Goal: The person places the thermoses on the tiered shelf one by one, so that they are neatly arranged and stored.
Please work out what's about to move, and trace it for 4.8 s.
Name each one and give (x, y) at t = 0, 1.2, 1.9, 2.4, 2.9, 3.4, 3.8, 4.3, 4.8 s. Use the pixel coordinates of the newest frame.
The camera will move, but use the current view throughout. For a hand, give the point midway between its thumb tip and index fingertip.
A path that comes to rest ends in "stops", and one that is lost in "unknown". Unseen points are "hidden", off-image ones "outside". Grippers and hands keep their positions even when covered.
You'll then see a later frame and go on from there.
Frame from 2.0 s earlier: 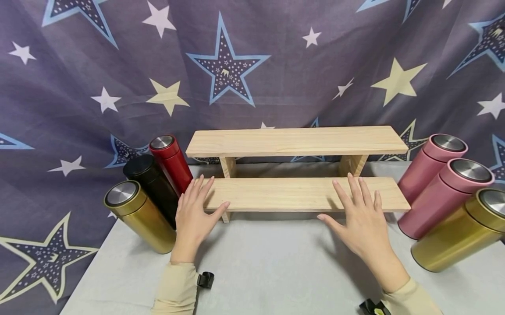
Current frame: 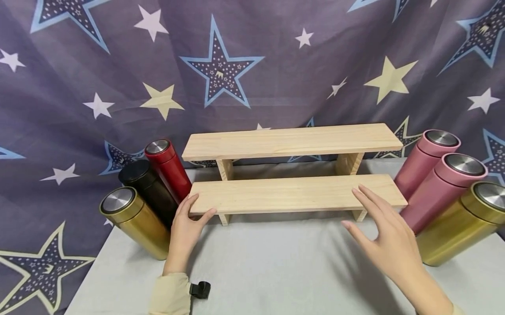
gold thermos: (460, 225) (460, 225) (460, 225) (460, 225) (453, 227) (445, 229) (434, 217) (405, 201) (368, 187)

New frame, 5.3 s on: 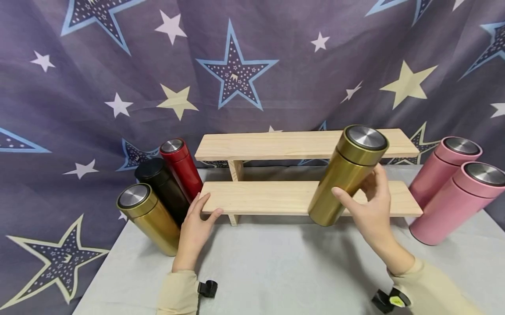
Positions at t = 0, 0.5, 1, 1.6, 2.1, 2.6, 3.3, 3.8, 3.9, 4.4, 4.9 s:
gold thermos: (346, 176) (311, 164) (288, 162) (273, 151) (259, 133) (250, 116) (242, 106) stops
right hand: (341, 173) (307, 162) (285, 158) (269, 142) (255, 124) (246, 107) (238, 97) stops

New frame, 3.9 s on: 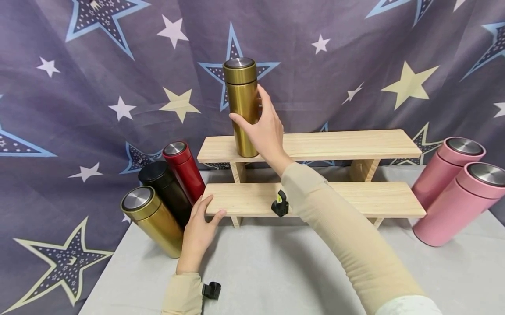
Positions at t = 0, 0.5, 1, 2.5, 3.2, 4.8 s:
right hand: (239, 99) (238, 101) (239, 101) (310, 161) (371, 189) unknown

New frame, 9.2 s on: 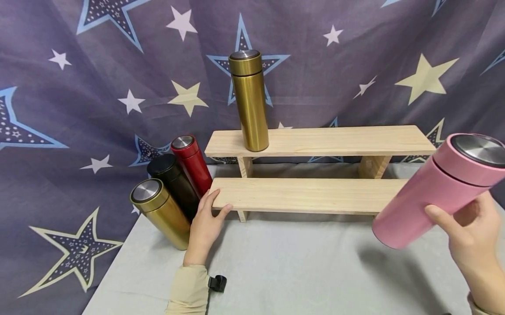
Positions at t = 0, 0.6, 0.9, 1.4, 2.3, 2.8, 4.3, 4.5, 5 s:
pink thermos: hidden (395, 173) (371, 168) (350, 155) (339, 128) (331, 113) (313, 94) (311, 95) (308, 96)

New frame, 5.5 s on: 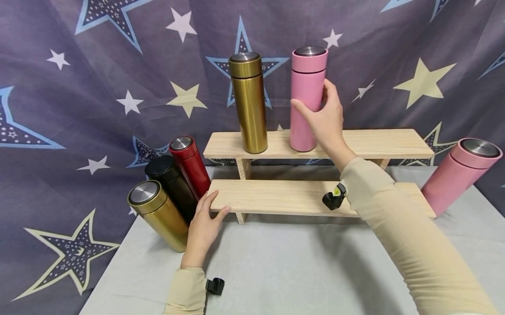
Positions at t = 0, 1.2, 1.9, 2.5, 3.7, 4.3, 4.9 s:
right hand: (300, 90) (335, 141) (387, 184) (438, 196) (450, 188) (440, 184) (443, 179)

